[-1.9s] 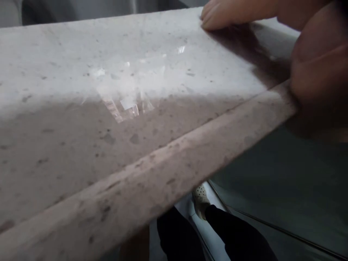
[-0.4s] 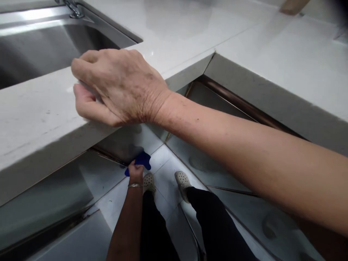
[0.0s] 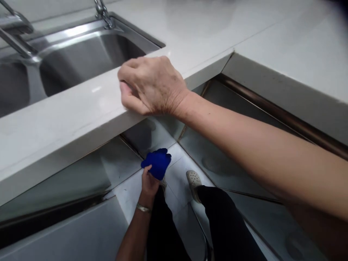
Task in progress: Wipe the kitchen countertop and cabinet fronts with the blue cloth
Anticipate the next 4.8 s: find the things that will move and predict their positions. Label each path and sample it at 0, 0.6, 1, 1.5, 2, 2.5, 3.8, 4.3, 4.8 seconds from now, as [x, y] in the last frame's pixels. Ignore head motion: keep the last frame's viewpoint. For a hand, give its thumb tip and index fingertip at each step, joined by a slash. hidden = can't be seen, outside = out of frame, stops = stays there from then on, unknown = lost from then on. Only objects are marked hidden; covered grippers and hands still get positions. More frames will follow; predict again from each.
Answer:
blue cloth: [157, 162] [190, 208] [208, 228] [229, 234] [221, 235] [252, 199] [194, 149] [209, 174] [238, 180]
left hand: [152, 164]/[154, 158] [189, 212]/[190, 206] [206, 234]/[203, 225] [219, 231]/[219, 212] [218, 225]/[212, 211] [164, 188]/[163, 156] [163, 177]/[163, 176] [168, 177]/[168, 177] [176, 175]/[175, 173]
right hand: [115, 83]/[130, 89] [205, 188]/[197, 187] [215, 231]/[204, 216] [244, 236]/[229, 218] [246, 215]/[212, 213] [267, 203]/[253, 198] [197, 154]/[190, 150] [213, 180]/[207, 178] [243, 189]/[232, 183]

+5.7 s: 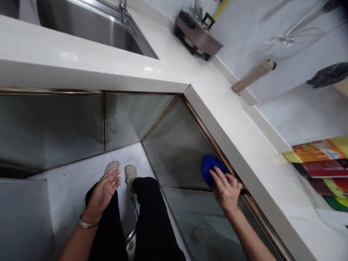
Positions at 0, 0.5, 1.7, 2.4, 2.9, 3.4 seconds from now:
blue cloth: [214, 170] [184, 185] [177, 192] [150, 146] [153, 169] [177, 192]
left hand: [114, 177]/[115, 168] [115, 173]/[116, 167] [114, 168]/[115, 163] [115, 163]/[113, 161] [113, 164]/[113, 163] [134, 154]/[132, 152]
right hand: [215, 182]/[210, 170] [185, 193]/[179, 186] [180, 197]/[174, 194] [151, 148]/[148, 146] [151, 173]/[149, 172] [176, 199]/[172, 198]

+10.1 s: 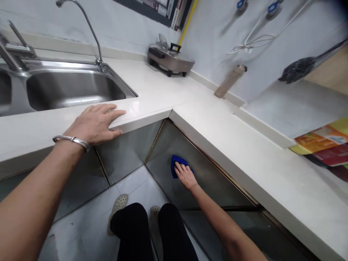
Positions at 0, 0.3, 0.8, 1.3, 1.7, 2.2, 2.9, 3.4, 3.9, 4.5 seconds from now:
blue cloth: [179, 166] [175, 172] [263, 136] [249, 147] [244, 142] [187, 110] [133, 110] [157, 112] [46, 126] [77, 122]
left hand: [122, 129]/[123, 113] [119, 129]/[122, 112] [116, 127]/[119, 111] [116, 126]/[118, 111] [117, 128]/[119, 112] [118, 132]/[119, 112] [112, 138]/[103, 111] outside outside outside
right hand: [179, 173]/[172, 168] [180, 171]/[173, 165] [283, 126]/[271, 127] [232, 145]/[232, 135] [228, 136]/[233, 130] [172, 107]/[178, 102] [119, 115]/[116, 103] [142, 111]/[145, 103] outside/[13, 118] [48, 132]/[49, 114]

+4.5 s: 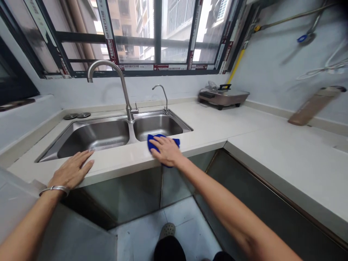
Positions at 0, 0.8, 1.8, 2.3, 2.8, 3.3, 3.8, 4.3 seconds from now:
blue cloth: [163, 146] [147, 150] [195, 135] [233, 139] [299, 182] [320, 200] [244, 150] [254, 157]
right hand: [152, 150]/[150, 141] [131, 157]/[135, 145] [184, 132]/[183, 128] [224, 136]/[225, 128] [287, 188]/[276, 165] [304, 206]/[289, 193] [236, 153]/[229, 147] [245, 161]/[236, 153]

